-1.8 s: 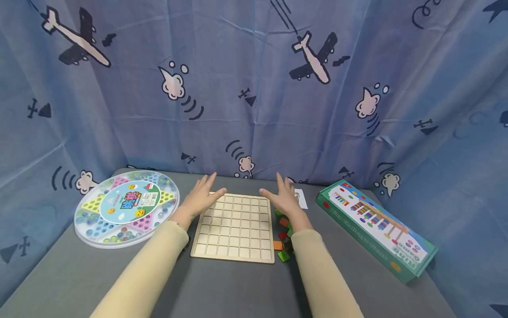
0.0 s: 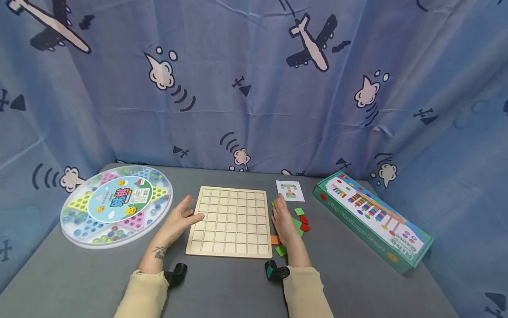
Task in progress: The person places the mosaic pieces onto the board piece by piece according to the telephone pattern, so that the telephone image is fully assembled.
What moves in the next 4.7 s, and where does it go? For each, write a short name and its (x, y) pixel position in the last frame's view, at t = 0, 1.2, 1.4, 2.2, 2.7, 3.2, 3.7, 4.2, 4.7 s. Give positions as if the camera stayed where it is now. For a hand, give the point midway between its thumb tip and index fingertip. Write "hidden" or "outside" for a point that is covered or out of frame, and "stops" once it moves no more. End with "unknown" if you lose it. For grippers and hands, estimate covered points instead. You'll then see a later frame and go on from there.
green square tile: hidden hidden (295, 245) (295, 245) (293, 245) (292, 245) (286, 206) (258, 193) (252, 208)
left hand: (205, 204) (205, 232) stops
right hand: (286, 196) (289, 196) (292, 199) (304, 243) (305, 246) (303, 246) (295, 210) (268, 193) (262, 205)

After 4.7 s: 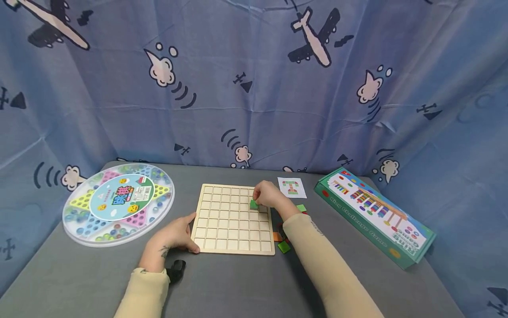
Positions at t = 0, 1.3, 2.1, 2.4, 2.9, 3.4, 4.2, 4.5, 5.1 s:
red quarter-circle tile: (307, 224) (307, 224) (307, 224) (306, 224) (306, 224) (306, 223) (290, 189) (270, 185) (253, 196)
right hand: (264, 202) (311, 196) (317, 217) (316, 222) (316, 227) (317, 224) (296, 187) (276, 185) (262, 197)

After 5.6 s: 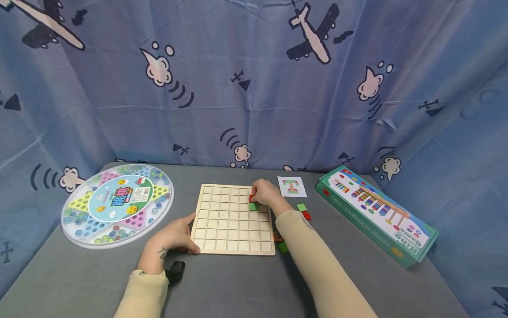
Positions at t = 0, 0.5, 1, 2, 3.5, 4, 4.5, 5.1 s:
lime green square tile: (283, 247) (283, 247) (283, 247) (284, 247) (260, 197) (246, 192) (245, 197) (243, 199)
right hand: (262, 198) (261, 196) (279, 197) (294, 246) (269, 199) (255, 192) (256, 198) (254, 199)

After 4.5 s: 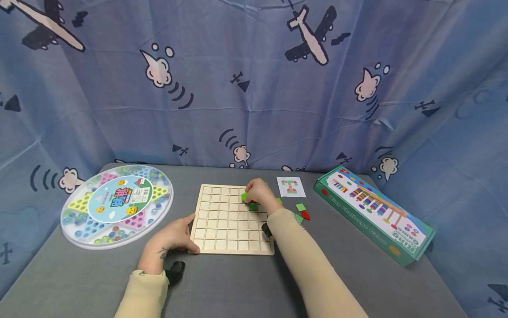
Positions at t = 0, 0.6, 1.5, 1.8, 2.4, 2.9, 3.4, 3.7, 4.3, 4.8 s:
green square tile: (300, 230) (300, 230) (300, 230) (300, 230) (300, 231) (299, 228) (292, 200) (278, 196) (240, 182) (235, 195)
right hand: (255, 198) (253, 199) (303, 197) (310, 209) (308, 228) (310, 229) (299, 202) (286, 198) (251, 183) (244, 194)

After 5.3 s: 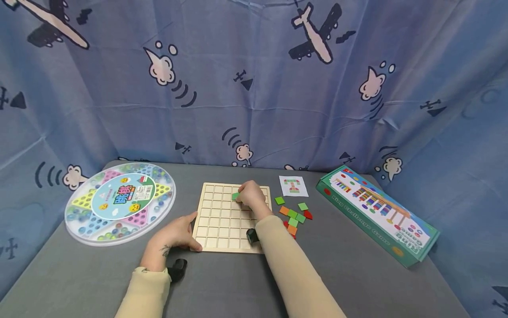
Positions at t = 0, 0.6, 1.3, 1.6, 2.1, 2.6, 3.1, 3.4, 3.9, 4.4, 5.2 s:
light green square tile: (303, 206) (303, 206) (303, 206) (303, 206) (302, 206) (301, 205) (279, 182) (261, 179) (237, 178) (229, 188) (227, 195)
right hand: (246, 196) (264, 182) (311, 198) (311, 205) (311, 208) (311, 207) (286, 184) (269, 179) (247, 179) (239, 187) (237, 194)

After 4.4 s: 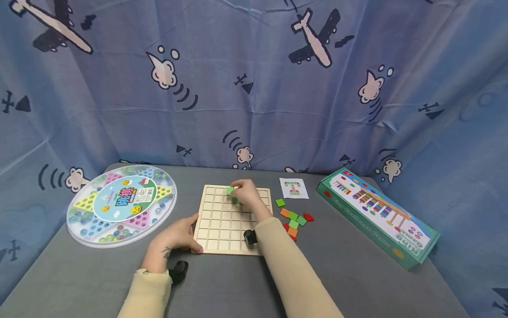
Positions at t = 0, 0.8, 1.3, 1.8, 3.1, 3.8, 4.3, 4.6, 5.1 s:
red quarter-circle tile: (309, 217) (309, 217) (309, 217) hidden (308, 216) (292, 193) (233, 183) (220, 193) (217, 199)
right hand: (239, 189) (237, 196) (239, 185) (284, 186) (317, 219) (300, 196) (244, 183) (231, 191) (229, 196)

